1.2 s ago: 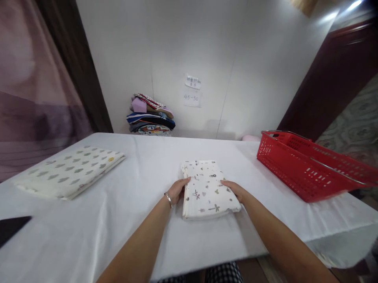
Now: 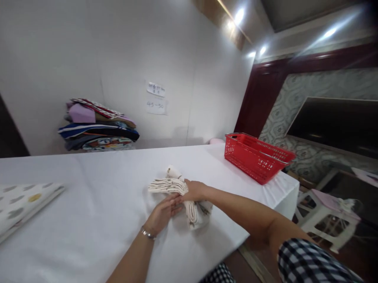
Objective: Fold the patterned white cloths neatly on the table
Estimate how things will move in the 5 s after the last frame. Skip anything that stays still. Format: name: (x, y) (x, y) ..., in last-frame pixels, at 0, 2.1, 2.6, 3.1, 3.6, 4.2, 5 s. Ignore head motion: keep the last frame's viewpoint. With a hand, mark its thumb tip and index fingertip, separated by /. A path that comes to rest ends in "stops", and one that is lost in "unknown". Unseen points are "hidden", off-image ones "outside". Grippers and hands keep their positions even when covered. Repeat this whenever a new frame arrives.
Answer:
white cloth with mushroom pattern: (22, 204) (22, 204) (22, 204) (22, 204) outside (106, 205) (175, 214)
left hand: (175, 201)/(180, 194) (172, 198)/(175, 196) (177, 198)/(180, 196) (142, 197)/(144, 194) outside (110, 228)/(121, 216) (128, 256)/(90, 255)
right hand: (181, 201)/(184, 183) (239, 145)/(237, 144) (176, 224)/(171, 233) (174, 199)/(172, 198) (170, 205)/(168, 204) (173, 201)/(171, 193) (162, 227)/(155, 219)

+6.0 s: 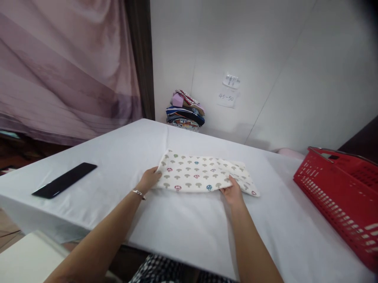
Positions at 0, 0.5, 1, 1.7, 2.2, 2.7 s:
white cloth with mushroom pattern: (206, 174) (205, 176) (190, 201) (202, 200) (227, 109) (199, 170)
left hand: (162, 173)/(164, 170) (173, 170)/(174, 169) (167, 207)/(175, 203) (177, 157)/(176, 154) (172, 74)/(185, 79) (158, 178)/(155, 184)
right hand: (229, 176)/(227, 174) (219, 191)/(214, 196) (210, 219)/(206, 210) (238, 226)/(228, 212) (303, 114)/(296, 106) (246, 193)/(247, 189)

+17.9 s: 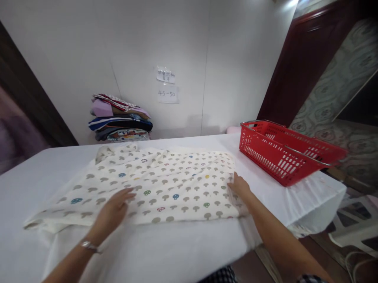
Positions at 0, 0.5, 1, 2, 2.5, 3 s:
white cloth with mushroom pattern: (157, 185) (130, 186) (135, 193) (121, 192) (127, 190) (124, 189)
left hand: (126, 204)/(134, 197) (151, 189)/(160, 185) (119, 194)/(139, 185) (135, 193)/(140, 185) (143, 200)/(143, 185) (159, 205)/(147, 187)
right hand: (231, 184)/(235, 173) (183, 217)/(167, 209) (152, 204)/(151, 202) (139, 200)/(139, 199) (147, 197)/(144, 198) (145, 198)/(141, 193)

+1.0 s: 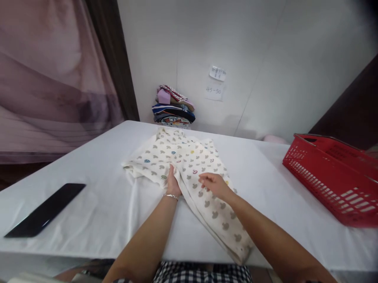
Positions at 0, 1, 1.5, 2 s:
white cloth with mushroom pattern: (186, 167) (179, 163) (183, 163) (185, 161)
left hand: (175, 164)/(187, 163) (189, 167)/(192, 163) (194, 175)/(195, 163) (207, 183)/(200, 166)
right hand: (200, 181)/(197, 179) (192, 174)/(190, 173) (197, 173)/(193, 174) (200, 173)/(196, 168)

